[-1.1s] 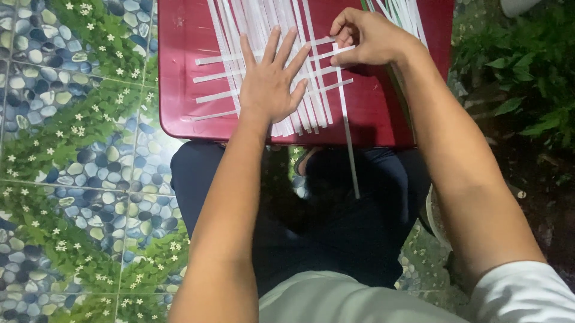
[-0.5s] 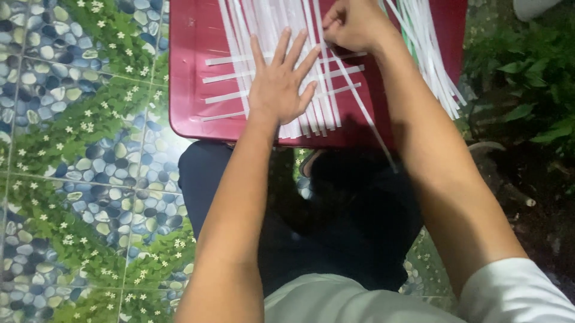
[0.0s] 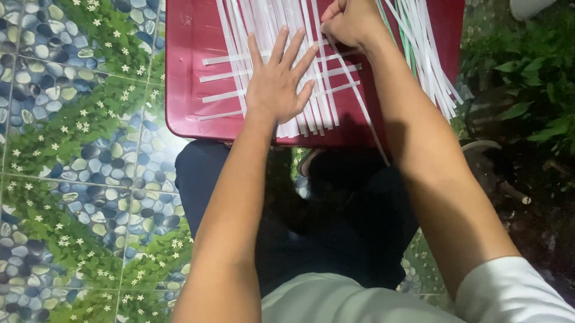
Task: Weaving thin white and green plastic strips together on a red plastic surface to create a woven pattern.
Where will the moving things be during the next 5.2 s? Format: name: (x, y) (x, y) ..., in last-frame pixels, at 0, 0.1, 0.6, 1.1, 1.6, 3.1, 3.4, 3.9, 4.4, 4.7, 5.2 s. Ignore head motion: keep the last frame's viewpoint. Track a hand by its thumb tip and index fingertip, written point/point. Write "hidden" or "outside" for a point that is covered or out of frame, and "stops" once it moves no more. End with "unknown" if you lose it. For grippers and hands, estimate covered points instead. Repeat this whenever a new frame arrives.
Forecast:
thin white plastic strip: (355, 92) (351, 90) (337, 83) (336, 80) (337, 80) (332, 53) (328, 51) (321, 51) (322, 39) (322, 42) (318, 33)
right hand: (330, 27)/(326, 24) (328, 22)/(325, 21) (327, 1)/(338, 13) (348, 85)/(343, 66) (345, 94)/(341, 78) (338, 84)/(333, 62) (339, 81)/(330, 59) (334, 81)/(323, 64) (333, 79)/(326, 60) (330, 79)/(325, 64) (328, 65)/(329, 45)

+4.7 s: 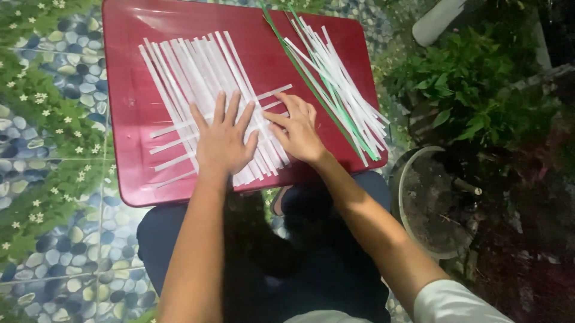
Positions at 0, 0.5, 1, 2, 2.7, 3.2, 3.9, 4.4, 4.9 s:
left hand: (258, 133)/(253, 104) (257, 133)/(252, 104) (257, 135)/(254, 106) (258, 135)/(251, 103) (258, 134)/(251, 102) (258, 132)/(243, 97) (256, 134)/(244, 101) (258, 135)/(244, 102) (289, 164)/(278, 129)
right hand: (270, 128)/(263, 116) (266, 117)/(262, 101) (265, 119)/(254, 100) (270, 130)/(253, 104) (270, 134)/(252, 99) (272, 133)/(253, 102) (270, 134)/(255, 101) (271, 151)/(257, 113) (273, 139)/(258, 118)

